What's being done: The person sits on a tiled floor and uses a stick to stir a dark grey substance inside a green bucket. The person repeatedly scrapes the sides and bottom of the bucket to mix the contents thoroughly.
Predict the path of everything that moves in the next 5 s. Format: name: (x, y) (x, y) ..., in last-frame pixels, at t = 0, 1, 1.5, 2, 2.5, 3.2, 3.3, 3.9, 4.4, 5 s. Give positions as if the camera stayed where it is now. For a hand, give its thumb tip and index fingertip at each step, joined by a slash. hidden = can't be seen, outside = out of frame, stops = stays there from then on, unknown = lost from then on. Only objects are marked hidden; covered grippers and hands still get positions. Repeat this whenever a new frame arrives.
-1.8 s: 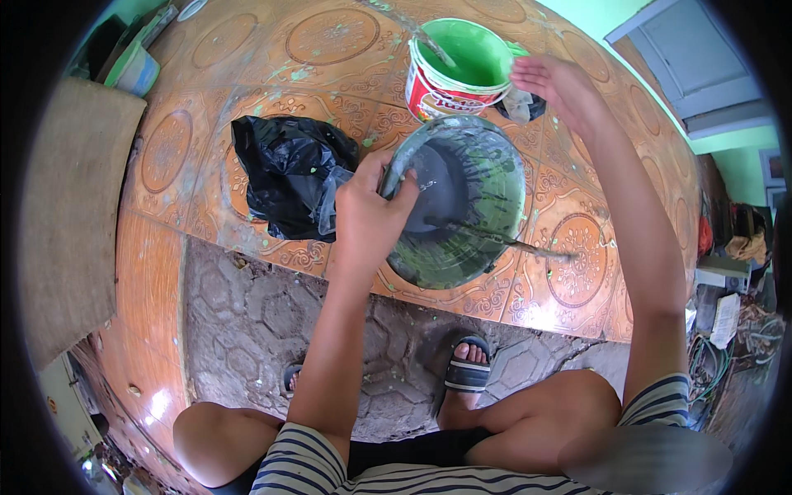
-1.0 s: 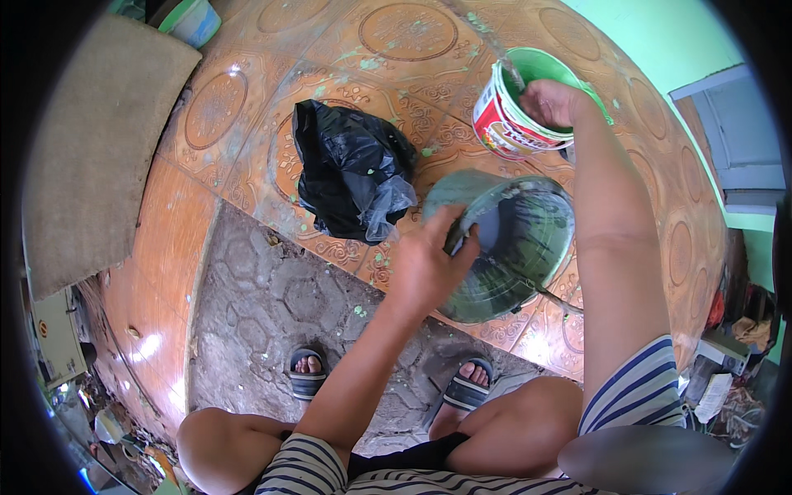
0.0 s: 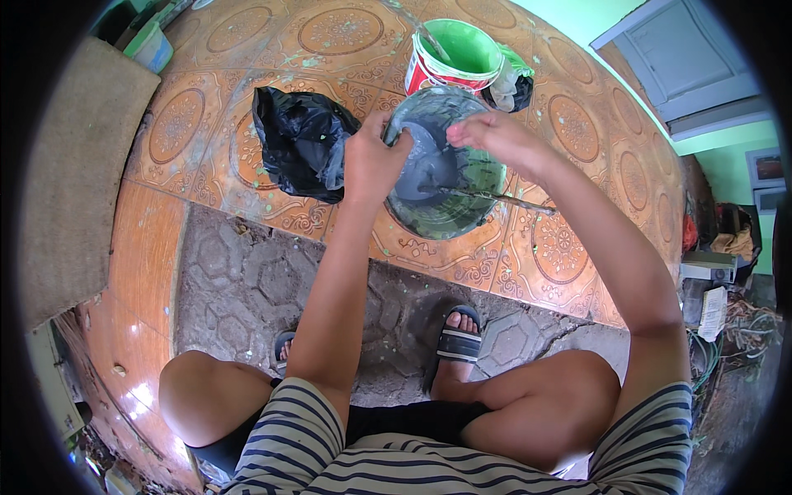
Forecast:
long wooden stirring stick: (497, 198) (494, 183) (483, 209) (490, 186) (483, 195) (481, 196) (490, 188) (471, 202) (479, 201) (478, 199)
right hand: (457, 127)/(450, 134) (513, 214)/(507, 189) (505, 236)/(495, 207) (509, 223)/(501, 197) (503, 221)/(497, 194) (502, 225)/(497, 200) (506, 222)/(501, 200) (495, 234)/(486, 210) (502, 225)/(496, 204) (502, 222)/(496, 202)

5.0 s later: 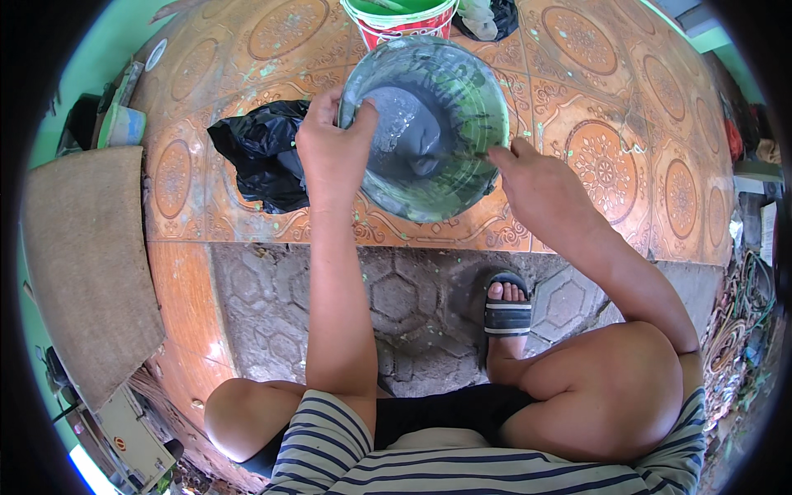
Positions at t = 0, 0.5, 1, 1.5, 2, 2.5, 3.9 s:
long wooden stirring stick: (483, 155) (489, 150) (492, 127) (487, 153) (486, 132) (494, 149) (507, 141)
left hand: (372, 100)/(355, 93) (372, 100)/(353, 91) (372, 99)/(356, 90) (366, 98)/(351, 91) (366, 99)/(348, 92) (356, 104)/(343, 96) (377, 103)/(358, 100)
right hand: (521, 176)/(508, 152) (523, 175)/(512, 152) (529, 161)/(518, 136) (526, 171)/(511, 147) (516, 170)/(502, 143) (520, 165)/(523, 155) (373, 132)/(381, 121)

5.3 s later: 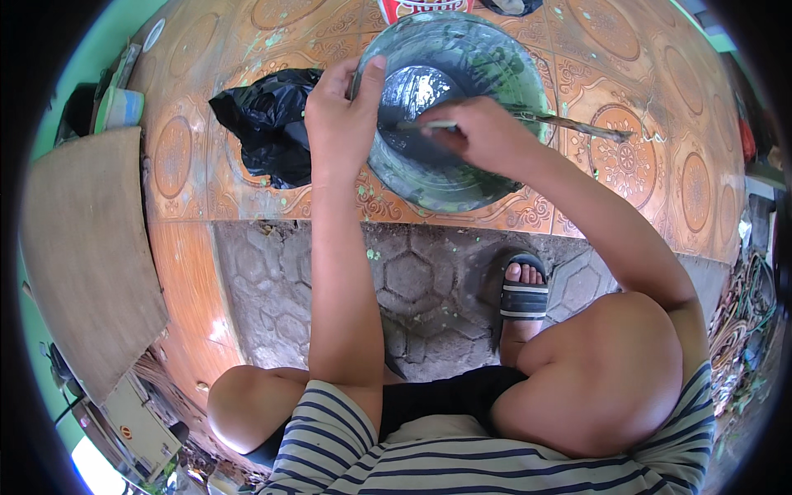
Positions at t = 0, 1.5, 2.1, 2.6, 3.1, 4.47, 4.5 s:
small pale green spatula: (424, 125) (455, 144) (462, 86) (468, 90) (444, 106) (446, 140) (446, 134)
right hand: (436, 127)/(422, 113) (459, 143)/(438, 136) (465, 100)/(449, 87) (477, 100)/(464, 86) (451, 107)/(442, 96) (454, 140)/(434, 128) (456, 139)/(434, 126)

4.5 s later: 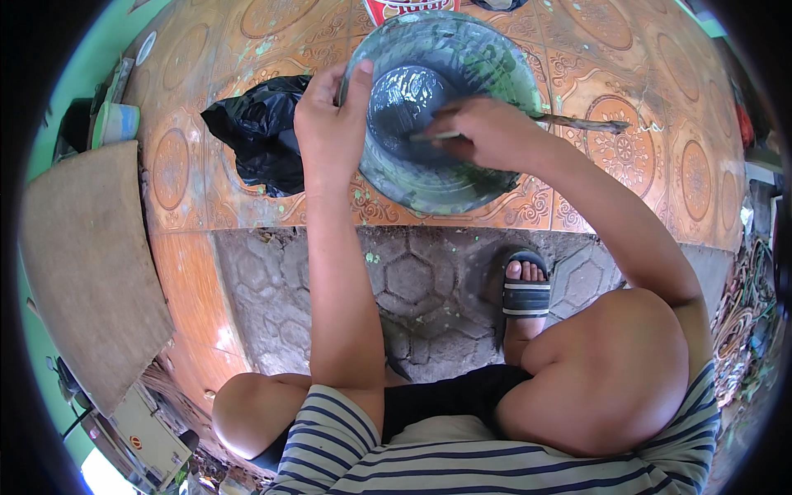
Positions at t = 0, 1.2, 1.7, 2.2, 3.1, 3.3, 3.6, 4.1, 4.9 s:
long wooden stirring stick: (542, 119) (542, 119) (542, 119) (535, 127) (522, 121) (516, 121) (515, 109) (517, 121) (519, 136)
small pale green spatula: (437, 135) (390, 84) hidden hidden hidden hidden hidden hidden hidden
left hand: (367, 63)/(355, 69) (407, 85)/(377, 67) (389, 76)/(365, 81) (388, 71)/(362, 83) (399, 62)/(369, 83) stops
right hand: (447, 140)/(425, 128) (395, 97)/(399, 90) (515, 103)/(523, 83) (562, 149)/(557, 135) (560, 156)/(542, 129) (555, 152)/(537, 125) (556, 144)/(540, 117) (555, 143)/(537, 118) (554, 153)/(539, 130)

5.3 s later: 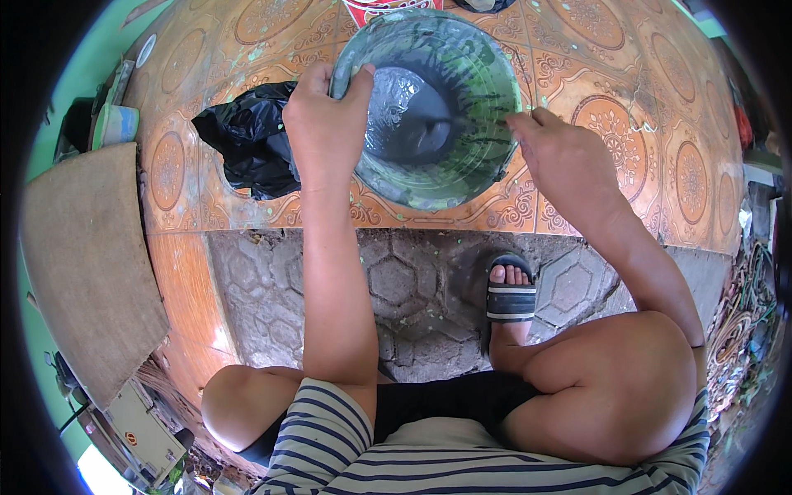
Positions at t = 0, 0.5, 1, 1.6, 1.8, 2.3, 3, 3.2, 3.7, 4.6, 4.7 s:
long wooden stirring stick: (501, 120) (491, 133) (498, 128) (500, 124) (502, 109) (499, 120) (500, 105) (496, 107) (494, 98) (498, 92) (503, 92)
right hand: (537, 147)/(524, 127) (532, 152)/(513, 129) (536, 151)/(521, 130) (538, 148)/(520, 124) (538, 142)/(519, 116) (536, 145)/(521, 126) (534, 135)/(522, 114) (536, 137)/(519, 113) (540, 128)/(519, 99) (539, 115)/(522, 92) (544, 116)/(527, 92)

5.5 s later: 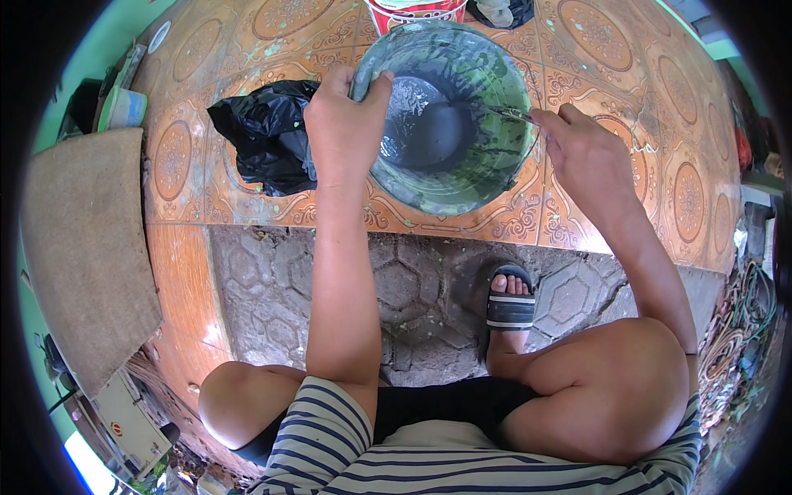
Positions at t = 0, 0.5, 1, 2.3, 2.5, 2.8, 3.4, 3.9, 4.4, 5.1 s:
dirty green mixing bucket: (442, 118) (444, 118) (441, 121) (443, 119) (441, 117) (423, 117) (425, 116) (455, 123) stops
long wooden stirring stick: (519, 115) (507, 117) (476, 149) (514, 147) (511, 132) (525, 115) (523, 120) (537, 122) stops
left hand: (389, 75)/(366, 92) (393, 74)/(368, 90) (392, 78)/(369, 89) (394, 75)/(370, 86) (382, 77)/(361, 90) (353, 90)/(345, 102) (356, 90)/(348, 103) (407, 79)/(383, 89) (407, 78)/(383, 87) (397, 80)/(375, 94)
right hand: (558, 137)/(541, 112) (542, 158)/(519, 123) (523, 174)/(500, 146) (539, 173)/(530, 150) (543, 159)/(535, 136) (560, 141)/(553, 117) (554, 146)/(548, 122) (568, 149)/(557, 123) (568, 145)/(553, 120) (573, 143)/(556, 120)

